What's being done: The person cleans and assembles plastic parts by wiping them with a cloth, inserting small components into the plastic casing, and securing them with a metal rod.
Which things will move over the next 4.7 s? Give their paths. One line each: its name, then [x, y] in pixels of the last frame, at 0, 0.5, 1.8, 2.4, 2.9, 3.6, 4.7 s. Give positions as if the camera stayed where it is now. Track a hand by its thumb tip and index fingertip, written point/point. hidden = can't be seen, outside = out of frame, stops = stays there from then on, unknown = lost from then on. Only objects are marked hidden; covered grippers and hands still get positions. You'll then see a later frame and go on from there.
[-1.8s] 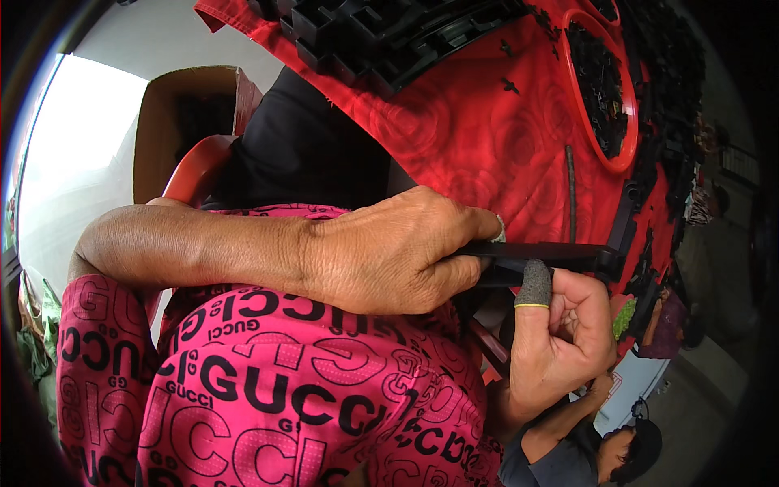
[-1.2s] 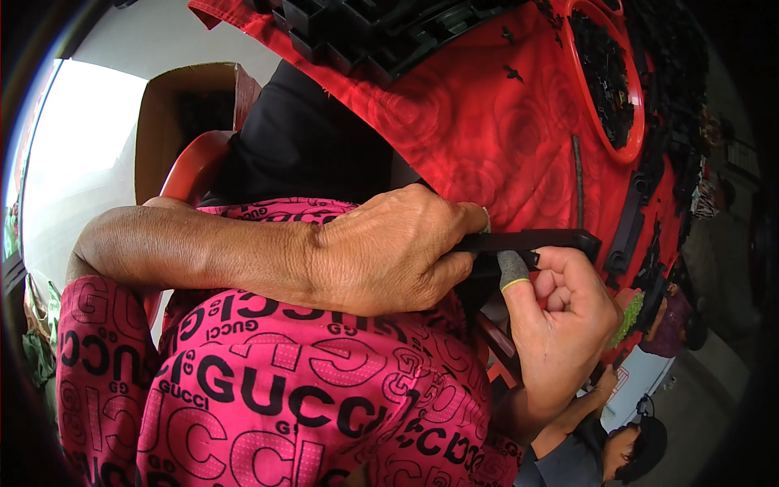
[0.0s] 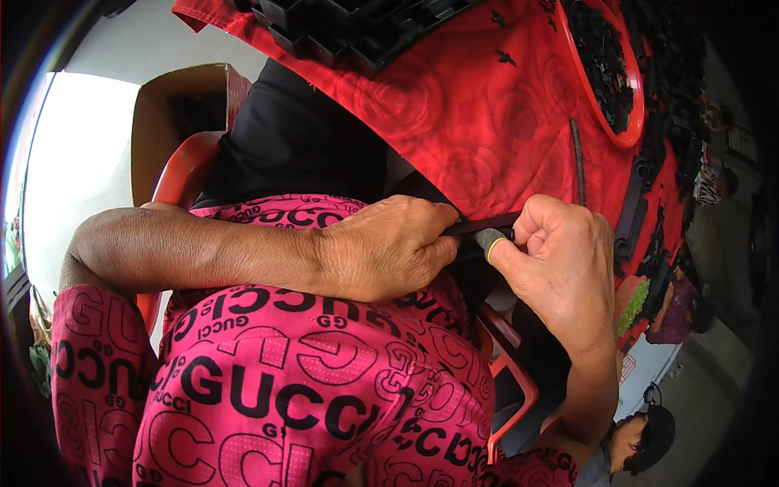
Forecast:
long black plastic casing: [487, 228] [483, 228] [480, 226] [481, 223] [519, 253] [546, 124] [489, 160]
left hand: [450, 247]/[427, 248] [447, 246]/[425, 246] [436, 246]/[438, 227] [440, 246]/[442, 228] [478, 257]/[451, 244] [486, 159]/[512, 100] [418, 187]/[473, 160]
right hand: [500, 244]/[530, 249] [501, 239]/[533, 245] [491, 243]/[516, 248] [498, 236]/[521, 237] [599, 249]/[604, 278] [550, 177]/[539, 166] [497, 208]/[529, 166]

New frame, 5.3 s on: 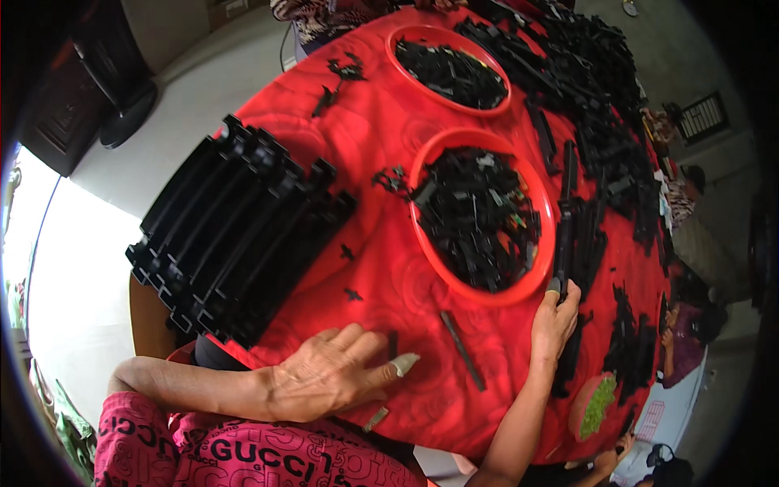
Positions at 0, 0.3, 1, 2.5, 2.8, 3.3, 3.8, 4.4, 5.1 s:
long black plastic casing: [566, 219] [566, 206] [563, 213] [549, 254] [549, 254] [549, 254] [549, 254] hidden hidden
long black plastic casing: hidden hidden hidden [568, 237] [583, 241] [608, 259] [496, 368] [388, 399] [377, 399]
left hand: [381, 396]/[413, 360] [384, 372]/[399, 344] [334, 335]/[345, 315] [356, 365]/[386, 352] [360, 363]/[387, 351] [370, 382]/[406, 377] [380, 405]/[407, 399] [352, 420]/[364, 397] [356, 429]/[366, 405]
right hand: [557, 287]/[568, 278] [555, 274]/[569, 264] [542, 266]/[565, 249] [559, 270]/[579, 261] [573, 273]/[586, 268] [595, 297]/[610, 280] [510, 422]/[541, 402] [440, 441]/[454, 430] [442, 448]/[440, 435]

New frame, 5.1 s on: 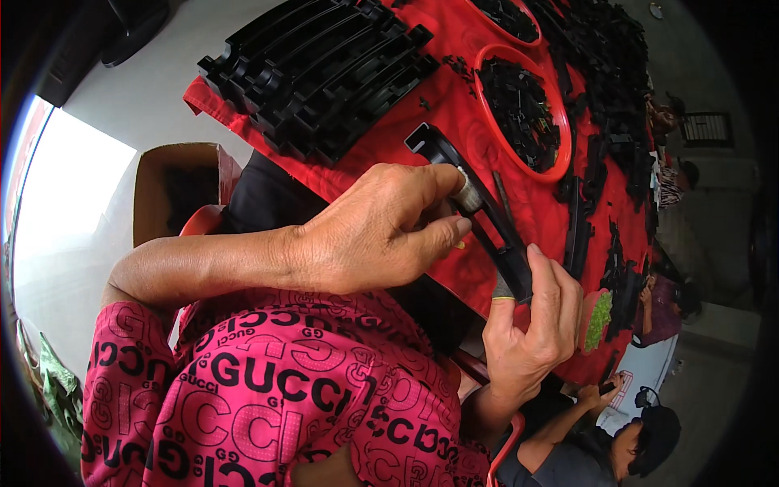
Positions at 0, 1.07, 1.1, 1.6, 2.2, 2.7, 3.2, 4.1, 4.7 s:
long black plastic casing: [477, 207] [463, 246] [465, 247] [458, 264] [463, 285] [453, 297] [418, 309] [424, 236] [437, 225]
small green translucent component: hidden hidden hidden hidden hidden [447, 242] [447, 242] [454, 256] [458, 263]
left hand: [465, 230]/[467, 213] [440, 254]/[432, 224] [440, 254]/[433, 223] [429, 278]/[440, 244] [443, 308]/[457, 264] [462, 292]/[438, 293] [454, 293]/[406, 310] [405, 229]/[379, 229] [415, 228]/[406, 215]
right hand: [522, 281]/[536, 243] [507, 291]/[526, 264] [504, 299]/[525, 276] [477, 291]/[480, 277] [499, 302]/[507, 294] [472, 327]/[472, 300] [444, 321]/[438, 309] [489, 262]/[482, 232] [468, 273]/[471, 258]

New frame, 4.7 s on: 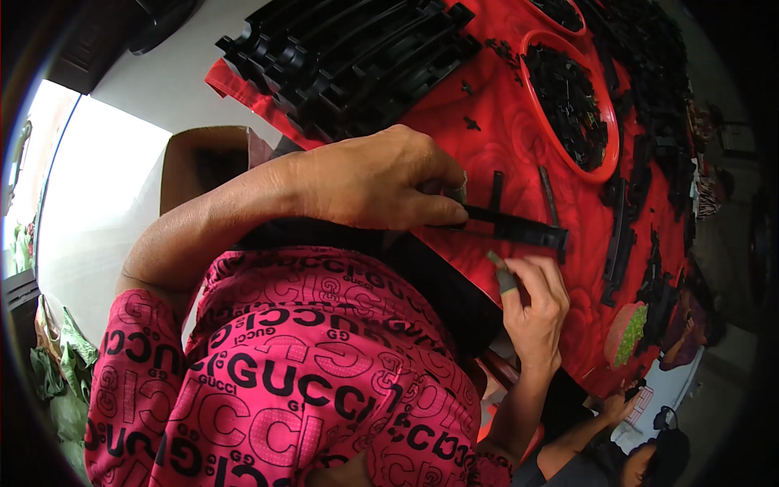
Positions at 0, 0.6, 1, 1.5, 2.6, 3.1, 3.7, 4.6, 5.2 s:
long black plastic casing: [481, 219] [468, 228] [460, 227] [468, 237] [462, 236] [472, 242] [463, 249] [478, 249] [484, 243]
small green translucent component: [498, 262] [493, 248] [481, 249] [489, 252] hidden [489, 241] [492, 246] [497, 253] [498, 245]
left hand: [457, 221]/[446, 206] [462, 216]/[467, 194] [430, 245]/[449, 225] [433, 266]/[455, 243] [428, 264]/[454, 239] [433, 267]/[454, 245] [431, 274]/[447, 254] [447, 257]/[466, 240] [450, 261]/[475, 236]
right hand: [508, 274]/[513, 258] [517, 268]/[513, 243] [510, 274]/[502, 242] [503, 274]/[506, 247] [491, 270]/[484, 248] [500, 279]/[504, 250] [495, 278]/[492, 244] [531, 290]/[516, 249] [515, 289]/[519, 260]

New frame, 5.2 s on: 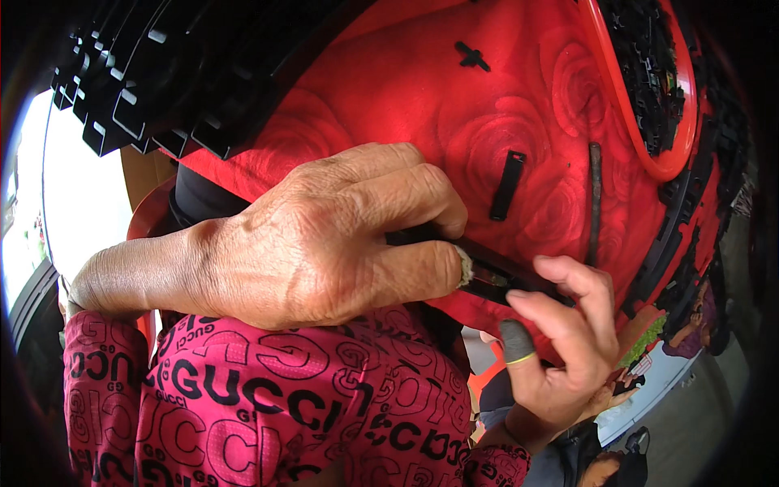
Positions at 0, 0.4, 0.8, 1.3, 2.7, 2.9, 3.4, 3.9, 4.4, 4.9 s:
long black plastic casing: [471, 261] [468, 257] [468, 257] [464, 253] [472, 246] [495, 242] [476, 279] [470, 253] [479, 239] [457, 280]
small green translucent component: [488, 278] [488, 276] [487, 275] hidden hidden hidden hidden [481, 294] [488, 274] [500, 302]
left hand: [411, 287]/[450, 266] [394, 287]/[426, 269] [403, 280]/[422, 268] [398, 286]/[425, 268] [407, 275]/[412, 259] [432, 285]/[449, 272] [409, 298]/[441, 274] [439, 281]/[479, 207] [428, 260]/[481, 181] [387, 282]/[455, 240]
right hand: [506, 325]/[520, 292] [500, 305]/[497, 277] [499, 311]/[514, 285] [490, 286]/[484, 266] [496, 315]/[523, 260] [499, 276]/[540, 240] [481, 302]/[522, 276] [497, 297]/[535, 250] [495, 287]/[509, 276] [516, 324]/[540, 302]

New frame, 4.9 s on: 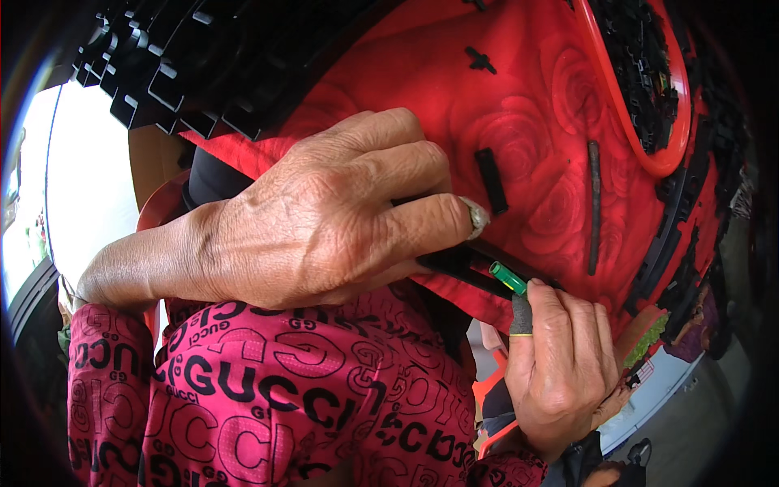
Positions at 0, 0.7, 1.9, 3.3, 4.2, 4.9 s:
small green translucent component: [509, 279] [491, 276] [497, 281] stops
left hand: [400, 261]/[467, 216] [412, 287]/[460, 264] [424, 288]/[455, 275] [404, 287]/[456, 263] [408, 286]/[452, 263] [407, 287]/[448, 264]
right hand: [523, 306]/[546, 283] [506, 313]/[530, 283] [515, 304]/[520, 281] [496, 312]/[512, 294] [506, 307]/[519, 295] [502, 306]/[516, 292]

